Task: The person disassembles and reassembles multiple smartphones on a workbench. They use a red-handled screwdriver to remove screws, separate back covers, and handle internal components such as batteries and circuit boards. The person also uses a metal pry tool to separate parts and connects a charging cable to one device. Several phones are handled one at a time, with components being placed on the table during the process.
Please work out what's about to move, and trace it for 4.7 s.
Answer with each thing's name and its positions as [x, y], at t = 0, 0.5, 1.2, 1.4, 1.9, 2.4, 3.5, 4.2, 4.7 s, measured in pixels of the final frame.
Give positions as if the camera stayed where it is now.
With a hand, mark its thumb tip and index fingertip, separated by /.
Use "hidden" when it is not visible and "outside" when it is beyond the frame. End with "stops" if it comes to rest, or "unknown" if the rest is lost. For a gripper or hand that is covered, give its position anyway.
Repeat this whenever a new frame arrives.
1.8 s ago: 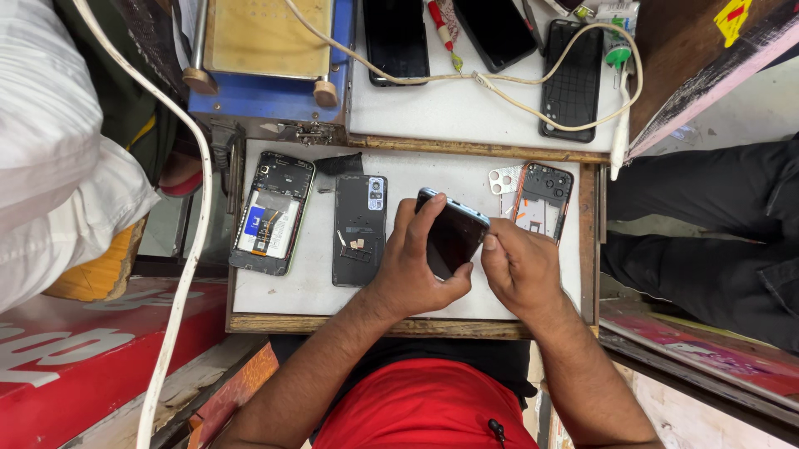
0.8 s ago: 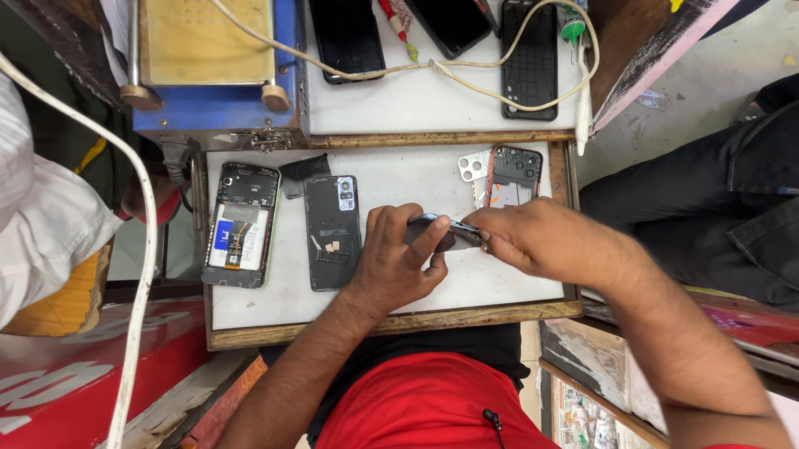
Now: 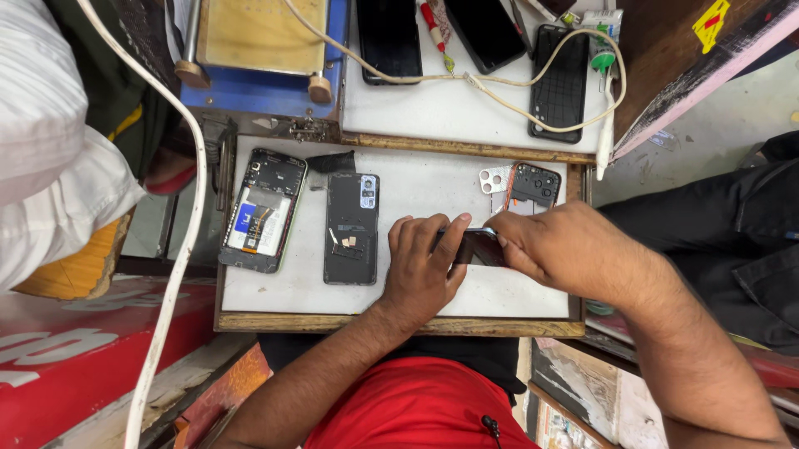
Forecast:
smartphone body with white and red battery: [477, 244] [455, 237] [414, 239] [417, 241] [420, 232] [430, 235] [442, 229] [442, 226] [456, 225]
blue phone midframe with metal plate: [478, 232] [459, 229] [419, 237] [422, 237] [425, 229] [437, 229] [439, 199] [448, 207] [465, 209]
left hand: [463, 262]/[467, 217] [423, 247]/[367, 187] [420, 226]/[393, 189] [425, 230]/[399, 189] [423, 236]/[412, 191] [437, 254]/[427, 180] [456, 260]/[461, 193] [457, 257]/[405, 180] [459, 249]/[424, 190]
right hand: [505, 246]/[502, 234] [532, 265]/[520, 254] [457, 280]/[449, 262] [451, 276]/[444, 254] [448, 261]/[435, 228] [447, 250]/[436, 214] [464, 234]/[462, 211] [479, 230]/[468, 214] [499, 232]/[481, 208]

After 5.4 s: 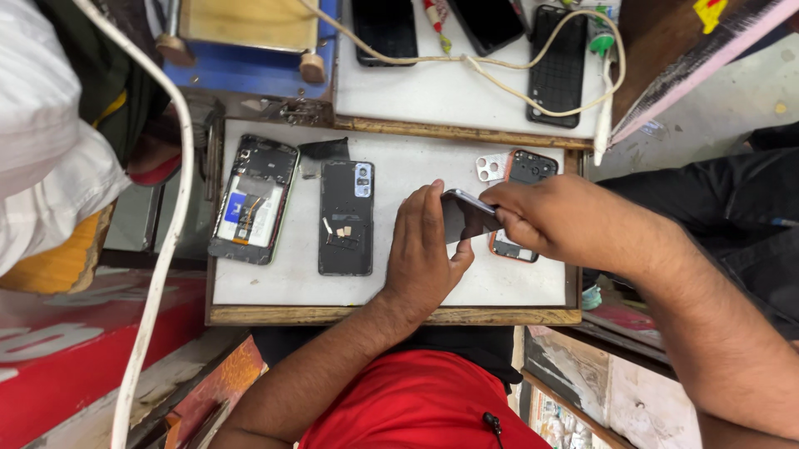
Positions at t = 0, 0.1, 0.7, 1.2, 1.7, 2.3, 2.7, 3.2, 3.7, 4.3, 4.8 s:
smartphone body with white and red battery: [467, 217] [469, 218] [436, 266] [450, 289] [458, 294] [455, 281] [465, 273] [473, 213] [468, 206] [457, 209] [463, 198]
blue phone midframe with metal plate: [473, 203] [473, 203] [439, 272] [445, 301] [454, 304] [450, 292] [458, 284] [468, 220] [468, 206] [457, 209] [463, 198]
black motherboard cover with flap: hidden hidden [432, 213] [470, 246] [481, 251] [477, 241] [486, 233] [490, 175] [486, 171] hidden hidden
left hand: [465, 239]/[440, 184] [466, 242]/[444, 187] [424, 295]/[455, 196] [405, 295]/[488, 257] [409, 300]/[496, 263] [409, 280]/[491, 262] [417, 261]/[487, 268] [421, 271]/[427, 226] [424, 278]/[432, 232] [417, 275]/[429, 232] [437, 240]/[449, 202]
right hand: [499, 228]/[480, 196] [495, 228]/[488, 205] [525, 209]/[510, 182] [509, 246]/[477, 236] [522, 251]/[488, 238] [521, 244]/[480, 236] [526, 231]/[489, 199] [508, 182]/[501, 153] [467, 201]/[504, 147] [432, 250]/[494, 157] [430, 250]/[492, 165]

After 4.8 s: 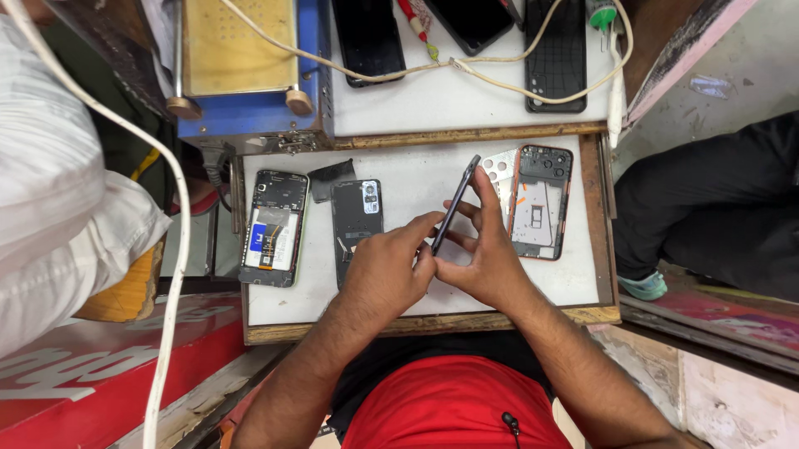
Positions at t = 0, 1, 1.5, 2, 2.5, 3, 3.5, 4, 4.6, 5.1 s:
smartphone body with white and red battery: [454, 206] [455, 200] [457, 189] [461, 191] [472, 202] [499, 203] [503, 203] [503, 215] stops
blue phone midframe with metal plate: [454, 206] [451, 200] [455, 188] [463, 188] [477, 199] [485, 205] [484, 207] [477, 225] stops
left hand: [430, 250]/[439, 211] [437, 232]/[441, 181] [438, 226]/[439, 175] [439, 232]/[440, 187] [457, 237]/[459, 190] [498, 234]/[485, 165] [499, 234]/[485, 170] [481, 228]/[481, 200] [480, 231]/[495, 208] [479, 220]/[491, 202]
right hand: [428, 260]/[482, 169] [421, 268]/[471, 184] [413, 278]/[464, 195] [415, 275]/[458, 206] [428, 272]/[486, 204] [477, 261]/[521, 185] [503, 254]/[535, 178] [570, 212]/[542, 187] [567, 214]/[532, 189] [558, 205]/[528, 183]

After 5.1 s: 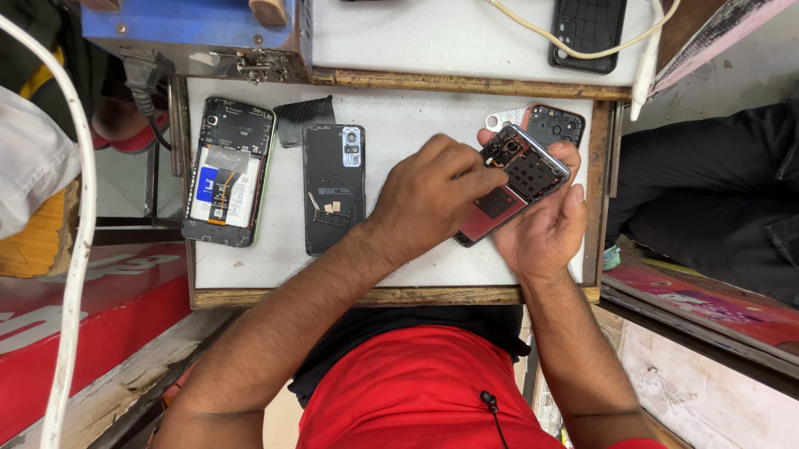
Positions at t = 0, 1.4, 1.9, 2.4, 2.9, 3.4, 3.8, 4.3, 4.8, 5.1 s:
smartphone body with white and red battery: [509, 186] [499, 179] [492, 197] [459, 210] [455, 214] [453, 215] [448, 211] stops
blue phone midframe with metal plate: [498, 201] [464, 150] [365, 159] [347, 180] [347, 180] [347, 180] [347, 180] [349, 152] [357, 165] [357, 165]
black motherboard cover with flap: [527, 167] [529, 149] [526, 160] [488, 169] [472, 173] [349, 137] [344, 182] [354, 170] [369, 161] [369, 161]
dark phone back cover: [335, 190] [335, 190] [335, 190] [335, 190] [335, 190] [335, 190] [335, 190] [335, 154] [345, 172] [345, 172]
open green phone with blue battery label: [228, 172] [228, 172] [228, 172] [228, 172] [228, 172] [228, 172] [228, 172] [228, 172] [224, 162] [229, 139]
left hand: [480, 189]/[500, 172] [434, 187]/[441, 142] [338, 183]/[333, 145] [399, 244]/[384, 199] [447, 201]/[461, 187] [339, 152]/[339, 143] [380, 218]/[347, 178] [366, 210]/[348, 145] [274, 197]/[218, 145] [261, 178]/[220, 126]
right hand: [579, 185]/[547, 153] [520, 178]/[549, 121] [521, 197]/[540, 129] [496, 180]/[493, 137] [507, 168]/[468, 143] [510, 167]/[472, 142] [507, 165]/[468, 140] [507, 166]/[468, 140] stops

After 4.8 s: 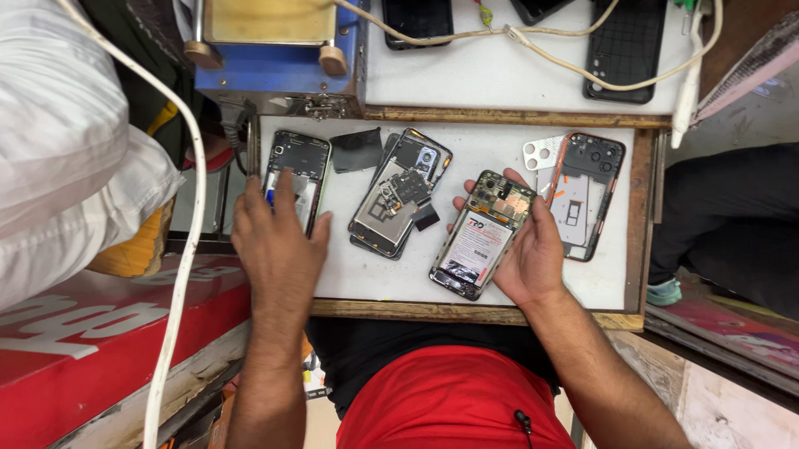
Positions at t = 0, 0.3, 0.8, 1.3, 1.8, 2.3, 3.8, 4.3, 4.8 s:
open green phone with blue battery label: [293, 187] [299, 168] [302, 175] stops
left hand: [331, 218]/[290, 173] [322, 201]/[292, 158] [502, 236]/[511, 220] [465, 231]/[467, 214] [461, 305]/[456, 286] [447, 257]/[438, 251] [470, 305]/[466, 304] [471, 303]/[473, 297] [448, 227]/[446, 209]

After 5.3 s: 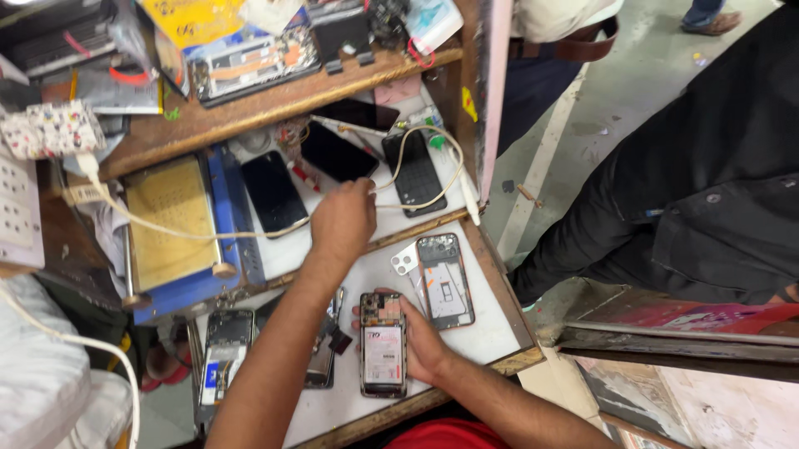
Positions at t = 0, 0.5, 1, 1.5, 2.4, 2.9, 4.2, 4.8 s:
smartphone body with white and red battery: [382, 344] [384, 347] [388, 352] [389, 352] [397, 350] [395, 349] [414, 342] [429, 330]
black phone case: [415, 172] [400, 162] [390, 165] [391, 187] stops
thin metal pry tool: hidden hidden hidden hidden [378, 261] [376, 402] [355, 402] [247, 404]
left hand: [371, 198]/[370, 190] [458, 191]/[455, 166] [453, 178]/[444, 142] [446, 150]/[442, 141] [367, 282]/[375, 260] [370, 417]/[378, 406] [346, 417]/[357, 403] [263, 402]/[252, 396]
right hand: [400, 295]/[374, 293] [399, 299]/[369, 300] [403, 303]/[371, 307] [405, 303]/[372, 304] [419, 300]/[386, 300] [432, 318]/[402, 300] [449, 292]/[407, 294] [466, 287]/[421, 286]

